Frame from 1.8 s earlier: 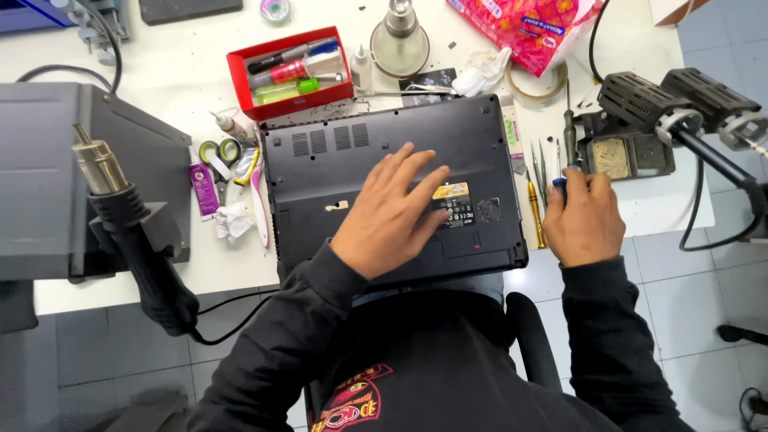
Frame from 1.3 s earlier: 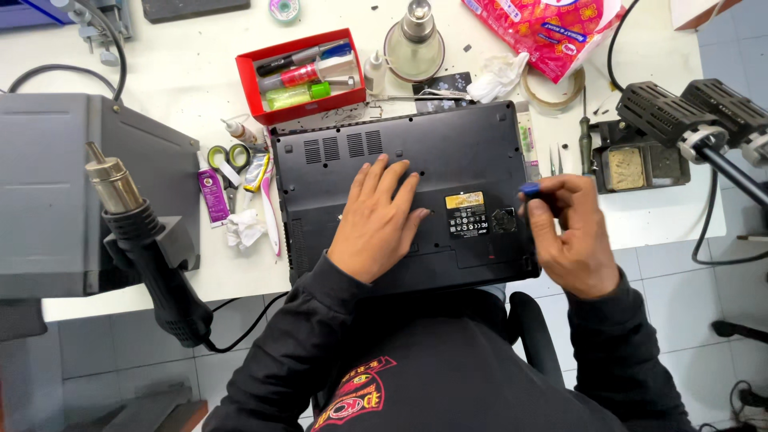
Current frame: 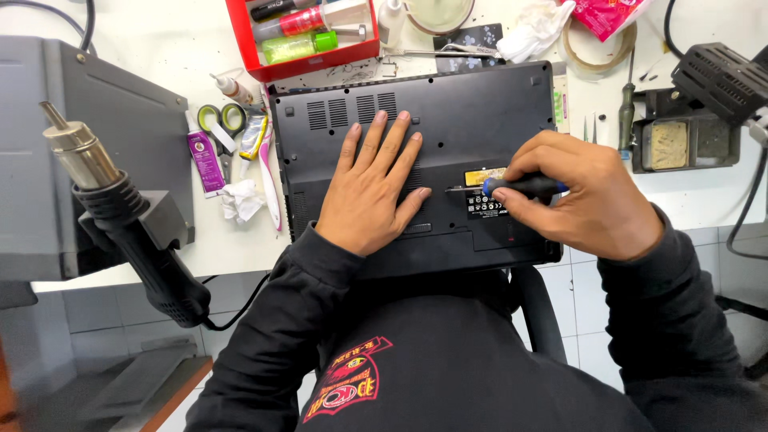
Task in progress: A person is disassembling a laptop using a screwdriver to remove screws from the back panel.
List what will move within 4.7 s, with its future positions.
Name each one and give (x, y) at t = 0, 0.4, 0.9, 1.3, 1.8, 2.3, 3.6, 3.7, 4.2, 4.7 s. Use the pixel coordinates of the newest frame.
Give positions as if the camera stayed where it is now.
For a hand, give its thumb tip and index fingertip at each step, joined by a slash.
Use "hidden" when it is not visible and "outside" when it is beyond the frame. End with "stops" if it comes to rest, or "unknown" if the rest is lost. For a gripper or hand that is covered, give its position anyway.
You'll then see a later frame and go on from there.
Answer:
blue and black screwdriver: (518, 187) (509, 185) (471, 184) (466, 175) (459, 162) (465, 149) (462, 145) (454, 147) (466, 143) (478, 136)
left hand: (429, 190)/(422, 133) (428, 190)/(422, 134) (426, 190)/(420, 134) (433, 195)/(437, 148) (442, 187)/(449, 188) (453, 188)/(463, 181) (451, 182)/(456, 183) (458, 178)/(449, 185) (453, 178)/(447, 188) (462, 190)/(449, 181)
right hand: (498, 187)/(512, 180) (489, 189)/(500, 183) (474, 197)/(496, 208) (468, 202)/(478, 193) (460, 190)/(435, 163) (458, 182)/(449, 159) (454, 186)/(460, 132) (450, 193)/(459, 138) (444, 188)/(454, 136) (461, 176)/(480, 119)

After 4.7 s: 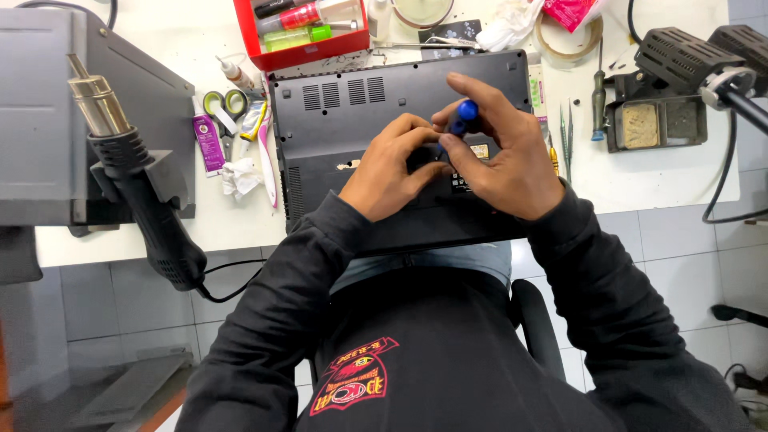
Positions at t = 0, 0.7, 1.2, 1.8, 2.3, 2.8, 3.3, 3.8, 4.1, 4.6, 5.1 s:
blue and black screwdriver: (461, 119) (467, 121) (513, 86) (483, 91) (453, 123) (428, 144) (421, 153) (415, 149) (415, 146) (423, 138) (413, 141)
left hand: (445, 162)/(433, 155) (426, 171)/(431, 157) (413, 148)/(419, 151) (423, 147)/(428, 144) (374, 158)/(389, 139) (380, 154)/(391, 137) (356, 143)/(371, 114) (427, 166)/(435, 143) (428, 170)/(423, 136) (420, 159)/(407, 162) (417, 156)/(412, 165)
right hand: (439, 139)/(452, 80) (449, 136)/(460, 74) (496, 79)/(533, 29) (464, 87)/(495, 42) (436, 126)/(460, 73) (412, 156)/(407, 119) (412, 166)/(393, 138) (405, 170)/(399, 124) (425, 145)/(407, 120) (407, 150)/(400, 116) (392, 140)/(389, 124)

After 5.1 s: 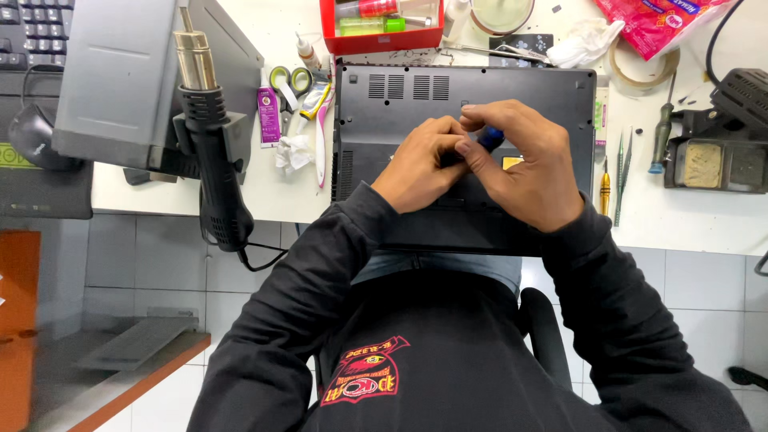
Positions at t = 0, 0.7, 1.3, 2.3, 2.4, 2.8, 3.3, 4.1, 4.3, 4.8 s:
blue and black screwdriver: (485, 140) (486, 139) (482, 134) (552, 109) (563, 102) (566, 96) (516, 94) (461, 143) stops
left hand: (473, 159)/(467, 166) (468, 163)/(458, 168) (471, 158)/(457, 165) (471, 168)/(468, 153) (473, 164)/(469, 160) (477, 141)/(477, 141) (431, 193)/(437, 181) (394, 197)/(402, 171) (399, 199)/(406, 173) (446, 212)/(446, 193)
right hand: (463, 136)/(464, 120) (453, 147)/(466, 107) (462, 149)/(471, 107) (532, 115)/(562, 69) (547, 103)/(578, 63) (559, 93)/(585, 59) (511, 103)/(519, 47) (510, 141)/(512, 101) (536, 149)/(534, 138) (554, 178)/(545, 180)

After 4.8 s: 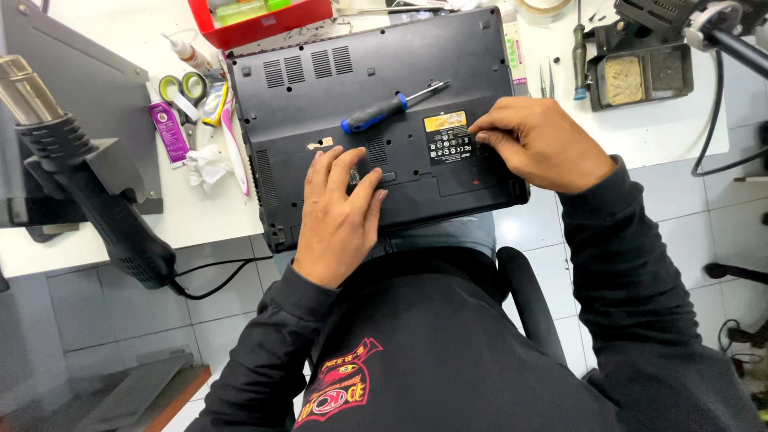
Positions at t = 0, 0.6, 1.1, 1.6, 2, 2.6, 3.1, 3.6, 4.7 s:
long black laptop battery: (396, 203) (396, 203) (396, 203) (396, 203) (396, 203) (387, 215) (381, 201) (382, 181) (388, 155)
left hand: (381, 190)/(376, 170) (371, 182)/(373, 164) (332, 192)/(329, 163) (329, 190)/(329, 159) (382, 233)/(355, 189) (375, 240)/(358, 206) (361, 223)/(355, 188) (362, 203)/(359, 183) (462, 157)/(464, 131)
right hand: (479, 128)/(471, 133) (487, 166)/(475, 167) (401, 167)/(404, 159) (394, 169)/(406, 167) (396, 169)/(405, 168) (397, 219)/(395, 186) (403, 210)/(395, 186) (400, 192)/(392, 186) (514, 123)/(517, 115)

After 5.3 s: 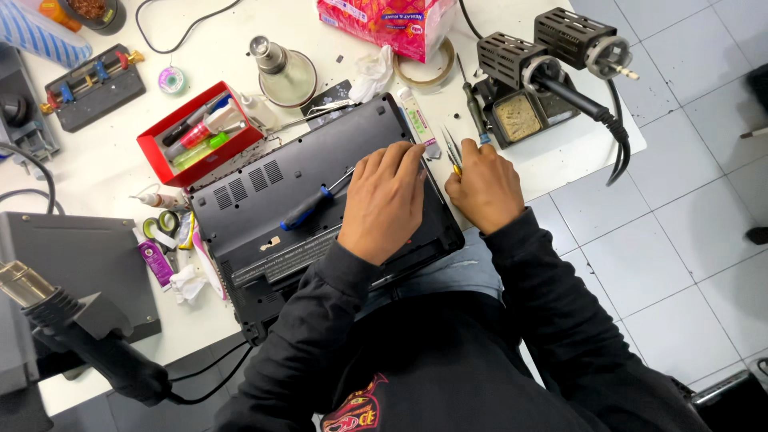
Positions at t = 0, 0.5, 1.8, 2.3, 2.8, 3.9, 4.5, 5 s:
long black laptop battery: (324, 246) (318, 244) (270, 262) (260, 269) (280, 260) (240, 285) (247, 284) (268, 266)
bunch of small tools (gold screwdriver, tweezers, flat packet): (452, 156) (452, 135) (379, 91) (360, 122) (255, 141) (211, 274) (200, 254) (200, 254)
left hand: (419, 174)/(423, 149) (414, 176)/(412, 147) (358, 221)/(352, 200) (349, 225)/(342, 204) (336, 245)/(324, 230) (270, 278)/(243, 260) (268, 280)/(252, 258) (277, 267)/(261, 248)
right hand: (457, 176)/(467, 157) (465, 154)/(468, 144) (372, 97)/(367, 96) (351, 125)/(348, 132) (270, 147)/(280, 145) (211, 249)/(205, 256) (187, 227)/(181, 236) (338, 187)/(317, 173)

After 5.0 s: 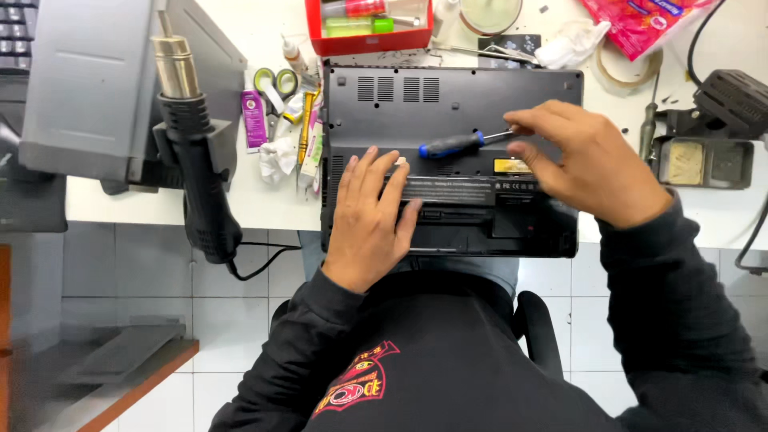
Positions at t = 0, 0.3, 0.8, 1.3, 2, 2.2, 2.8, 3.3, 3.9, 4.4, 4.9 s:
blue and black screwdriver: (455, 145) (455, 145) (455, 145) (455, 145) (455, 145) (455, 145) (519, 118) (542, 131) (523, 179) (501, 200) (502, 200)
long black laptop battery: (434, 191) (453, 195) (605, 129) (628, 167) (623, 145) stops
left hand: (410, 194)/(404, 166) (433, 229)/(422, 172) (566, 206)/(593, 158) (557, 220)/(575, 181) (540, 227)/(548, 187) (513, 218)/(516, 184) (417, 192)/(417, 169) (433, 206)/(432, 179) (406, 193)/(419, 161) (369, 171)/(376, 134) (382, 175)/(387, 145)
right hand: (516, 146)/(504, 122) (463, 234)/(472, 174) (564, 205)/(616, 160) (594, 195)/(630, 191) (583, 179)/(644, 169) (574, 154)/(627, 123) (497, 146)/(505, 116) (522, 143)/(580, 82) (508, 192)/(541, 148) (480, 210)/(502, 176) (484, 205)/(503, 187)

